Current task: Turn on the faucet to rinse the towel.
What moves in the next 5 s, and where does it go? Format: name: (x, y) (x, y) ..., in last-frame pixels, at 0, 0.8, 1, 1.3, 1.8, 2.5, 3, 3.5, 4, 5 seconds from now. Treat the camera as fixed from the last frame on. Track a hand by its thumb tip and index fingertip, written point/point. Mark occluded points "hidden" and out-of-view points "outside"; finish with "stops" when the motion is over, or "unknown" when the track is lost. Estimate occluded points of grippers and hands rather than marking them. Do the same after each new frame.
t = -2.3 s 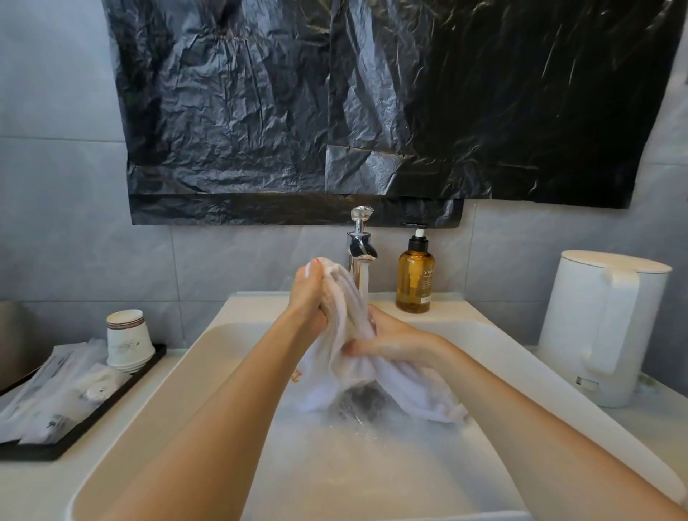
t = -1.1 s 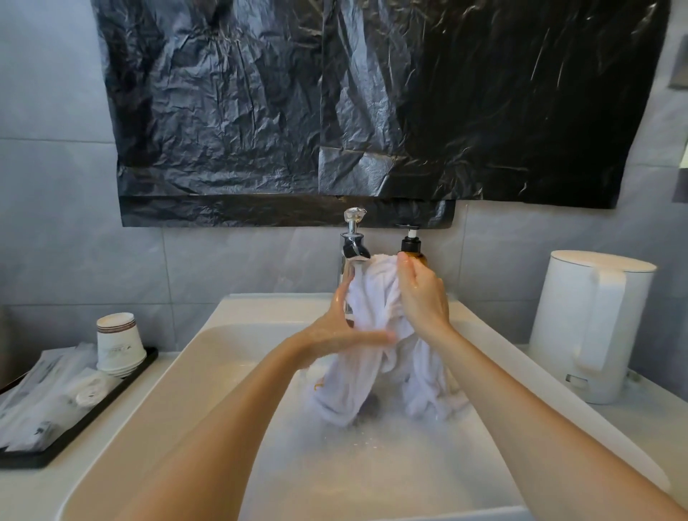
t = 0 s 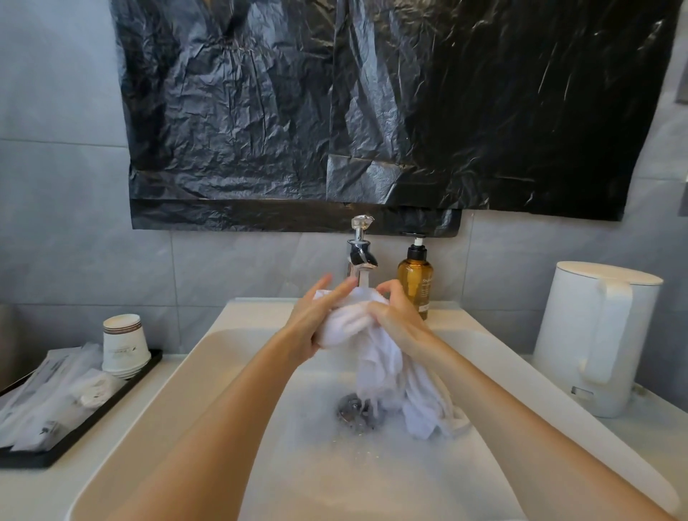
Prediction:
white towel with orange lettering: (378, 354) (380, 382) (395, 364) (394, 359) (356, 375) (394, 353) (355, 342) (361, 325) (357, 354) (345, 332)
left hand: (364, 282)/(333, 279) (359, 300)/(352, 319) (382, 296)/(365, 286) (389, 296)/(377, 299) (349, 292)/(352, 301) (397, 311)/(373, 314) (343, 294)/(333, 295) (324, 282)/(324, 282) (361, 290)/(358, 304) (298, 271)/(293, 277)
right hand: (367, 305)/(372, 295) (364, 298)/(368, 323) (390, 302)/(383, 303) (377, 291)/(376, 301) (362, 286)/(359, 302) (386, 271)/(382, 290) (350, 372)/(362, 346) (377, 299)/(369, 297) (365, 278)/(358, 297) (361, 327)/(359, 331)

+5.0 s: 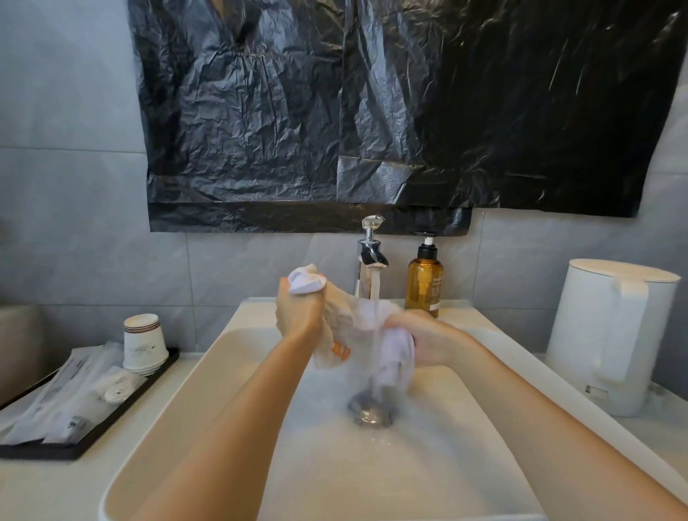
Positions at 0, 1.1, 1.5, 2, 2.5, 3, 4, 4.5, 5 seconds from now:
white towel with orange lettering: (357, 331) (368, 354) (370, 334) (363, 345) (362, 362) (381, 352) (346, 329) (370, 345) (370, 338)
left hand: (310, 271)/(306, 277) (387, 308)/(373, 310) (370, 270)/(371, 295) (362, 298)/(348, 302) (350, 302)/(351, 308) (389, 282)/(385, 312) (324, 284)/(324, 289) (356, 293)/(347, 305) (361, 286)/(357, 289)
right hand: (372, 326)/(370, 329) (397, 290)/(388, 306) (389, 288)/(382, 307) (364, 276)/(356, 291) (371, 283)/(370, 295) (393, 285)/(385, 299) (330, 290)/(345, 294) (370, 298)/(369, 306) (368, 282)/(381, 273)

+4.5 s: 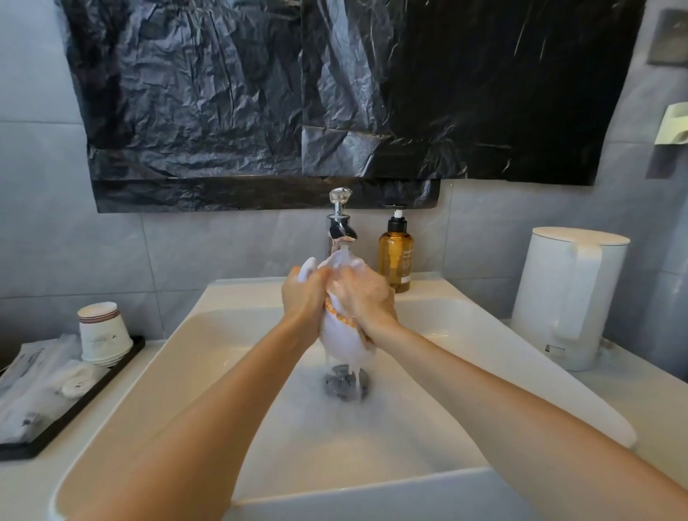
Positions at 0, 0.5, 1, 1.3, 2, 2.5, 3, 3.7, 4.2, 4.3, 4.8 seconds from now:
white towel with orange lettering: (342, 320) (342, 313) (340, 342) (340, 341) (333, 307) (341, 312) (346, 321) (337, 312) (318, 291) (325, 294) (341, 308)
left hand: (326, 268)/(317, 281) (330, 261)/(326, 264) (334, 278)/(339, 291) (325, 273)/(331, 290) (329, 251)/(321, 266) (335, 267)/(332, 285) (325, 266)/(322, 287) (335, 268)/(330, 288) (280, 259)/(280, 282) (298, 261)/(305, 284) (312, 275)/(323, 300)
right hand: (340, 273)/(340, 282) (337, 256)/(351, 247) (349, 266)/(350, 286) (341, 256)/(344, 283) (319, 251)/(325, 276) (340, 263)/(349, 290) (350, 274)/(356, 286) (346, 263)/(355, 270) (334, 245)/(339, 276) (334, 247)/(335, 281) (346, 270)/(352, 291)

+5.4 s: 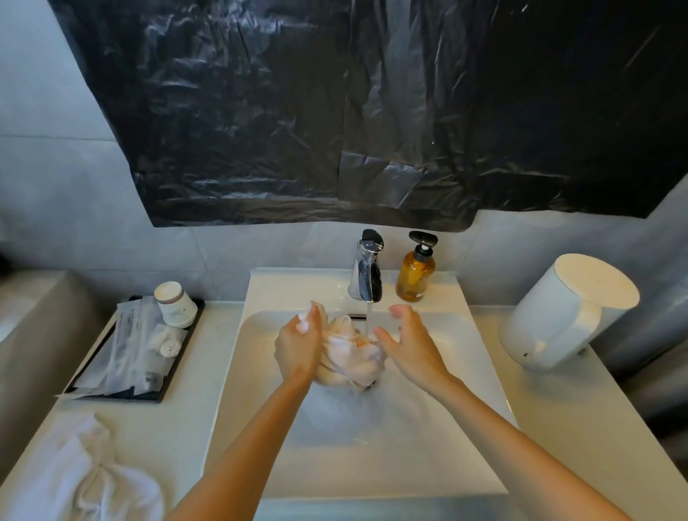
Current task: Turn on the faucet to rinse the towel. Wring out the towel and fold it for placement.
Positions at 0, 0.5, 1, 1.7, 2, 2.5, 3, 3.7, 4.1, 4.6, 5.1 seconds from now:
white towel with orange lettering: (344, 352) (322, 343) (295, 357) (249, 410) (226, 387) (222, 375) (245, 352) (227, 373) (263, 356) (270, 382) (293, 413)
left hand: (310, 303)/(320, 327) (289, 283)/(293, 314) (273, 278)/(284, 310) (225, 313)/(243, 331) (188, 257)/(217, 270) (185, 239)/(207, 228) (256, 328)/(250, 294) (239, 300)/(235, 266) (280, 344)/(261, 256) (311, 356)/(305, 296) (327, 369)/(345, 323)
right hand: (375, 326)/(388, 307) (361, 285)/(367, 240) (323, 316)/(317, 290) (257, 378)/(257, 357) (247, 361)/(253, 338) (217, 302)/(217, 292) (268, 230)/(278, 209) (275, 332)/(295, 306) (278, 294)/(283, 285) (347, 338)/(302, 291) (356, 372)/(349, 360)

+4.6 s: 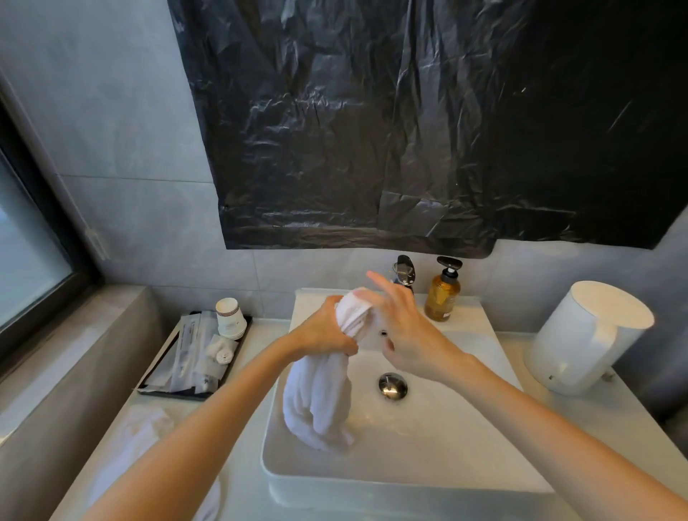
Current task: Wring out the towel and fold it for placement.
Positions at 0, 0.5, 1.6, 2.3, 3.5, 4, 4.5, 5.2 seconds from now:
white towel with orange lettering: (325, 371) (340, 405) (350, 408) (347, 412) (332, 375) (326, 375) (323, 373) (343, 388)
left hand: (359, 349)/(353, 303) (369, 368)/(384, 329) (383, 397)/(376, 374) (390, 379)/(396, 355) (358, 342)/(344, 334) (334, 340)/(294, 333) (349, 380)/(340, 347) (381, 367)/(371, 331)
right hand: (389, 335)/(358, 291) (394, 372)/(387, 362) (395, 389)/(391, 367) (394, 404)/(397, 399) (362, 390)/(372, 390) (363, 366)/(368, 359) (354, 346)/(346, 332) (390, 358)/(383, 338)

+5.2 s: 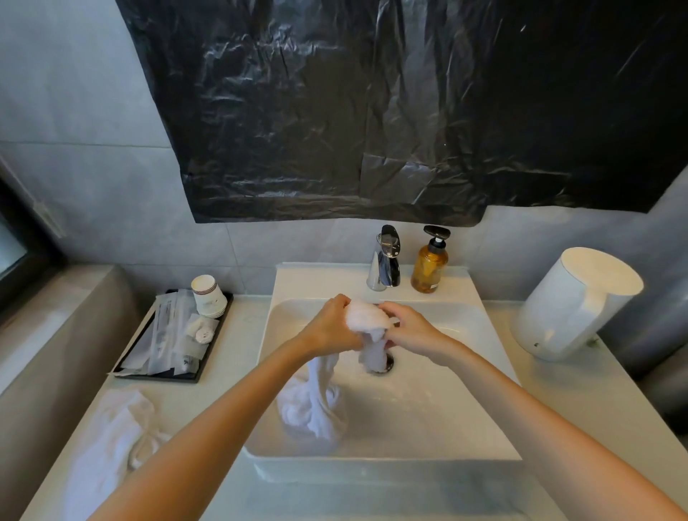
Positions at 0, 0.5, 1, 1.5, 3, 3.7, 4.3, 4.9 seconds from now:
white towel with orange lettering: (325, 367) (329, 375) (332, 401) (337, 408) (341, 405) (354, 346) (372, 340) (424, 341)
left hand: (364, 344)/(354, 307) (369, 356)/(361, 329) (372, 381)/(366, 354) (398, 371)/(408, 344) (396, 371)/(410, 353) (377, 391)/(354, 351) (350, 326)/(363, 313) (417, 296)/(428, 270)
right hand: (373, 336)/(367, 315) (380, 346)/(373, 293) (386, 362)/(379, 349) (406, 391)/(410, 387) (407, 402)/(410, 394) (422, 360)/(410, 350) (450, 398)/(463, 357) (455, 333)/(455, 317)

